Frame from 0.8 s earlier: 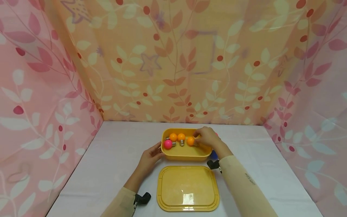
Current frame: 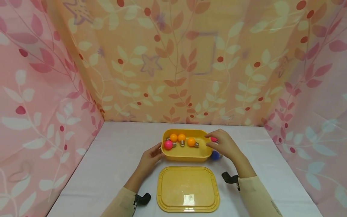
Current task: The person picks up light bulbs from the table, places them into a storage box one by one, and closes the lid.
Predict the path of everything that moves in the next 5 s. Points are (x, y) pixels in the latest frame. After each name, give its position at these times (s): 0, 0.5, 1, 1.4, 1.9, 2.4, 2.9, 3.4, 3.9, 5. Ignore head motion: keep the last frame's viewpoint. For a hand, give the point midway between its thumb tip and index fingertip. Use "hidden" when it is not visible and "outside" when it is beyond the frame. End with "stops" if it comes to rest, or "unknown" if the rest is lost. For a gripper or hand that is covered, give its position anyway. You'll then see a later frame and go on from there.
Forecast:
blue light bulb: (215, 156) (215, 156) (215, 156) (215, 156) (215, 156) (217, 155) (219, 148) (217, 143) (208, 133) (190, 137)
right hand: (205, 141) (213, 147) (216, 150) (215, 155) (214, 156) (216, 154) (219, 149) (217, 144) (208, 134) (189, 137)

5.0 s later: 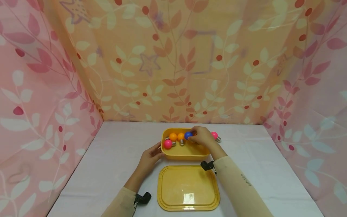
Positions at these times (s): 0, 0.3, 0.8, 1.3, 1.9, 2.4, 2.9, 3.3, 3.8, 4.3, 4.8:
right hand: (188, 136) (188, 137) (188, 138) (192, 135) (199, 139) (206, 137) (218, 133) (220, 136) (219, 139) stops

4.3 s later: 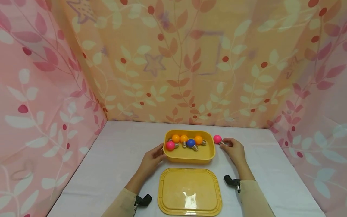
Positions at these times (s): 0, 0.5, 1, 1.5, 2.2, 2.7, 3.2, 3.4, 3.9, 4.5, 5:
pink light bulb: (218, 139) (218, 140) (220, 134) (214, 131) (194, 133) (182, 137) (177, 145) (175, 148) (173, 150) (179, 154) (183, 155)
right hand: (222, 143) (222, 142) (224, 137) (218, 134) (200, 133) (187, 136) (181, 143) (179, 145) (176, 147) (177, 150) (183, 147)

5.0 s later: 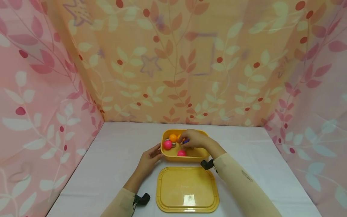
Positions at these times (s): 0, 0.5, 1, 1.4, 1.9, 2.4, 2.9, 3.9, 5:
yellow box lid: (188, 189) (188, 189) (188, 189) (188, 189) (188, 189) (188, 189) (188, 189) (188, 189) (188, 178)
left hand: (162, 150) (162, 150) (162, 150) (162, 150) (158, 159) (157, 170) (158, 182) (160, 184) (158, 171)
right hand: (180, 146) (186, 146) (196, 149) (203, 153) (209, 160) (215, 169) (215, 180) (212, 184) (214, 176)

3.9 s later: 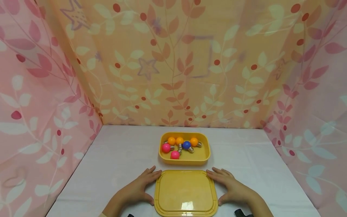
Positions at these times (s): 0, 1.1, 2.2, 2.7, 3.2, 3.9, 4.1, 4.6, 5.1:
yellow box lid: (186, 193) (186, 181) (185, 172) (185, 161) (184, 160) (184, 161) (185, 160) (185, 159) (186, 156)
left hand: (158, 188) (155, 174) (153, 168) (151, 168) (151, 167) (153, 167) (153, 168) (154, 167) (154, 163)
right hand: (211, 188) (213, 179) (215, 172) (215, 172) (217, 169) (217, 168) (217, 168) (216, 169) (216, 165)

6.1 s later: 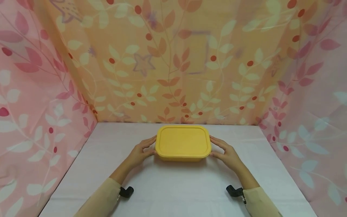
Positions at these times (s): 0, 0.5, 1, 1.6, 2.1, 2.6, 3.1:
right hand: (210, 147) (207, 145) (206, 146) (205, 148) (205, 148) (206, 150) (207, 154)

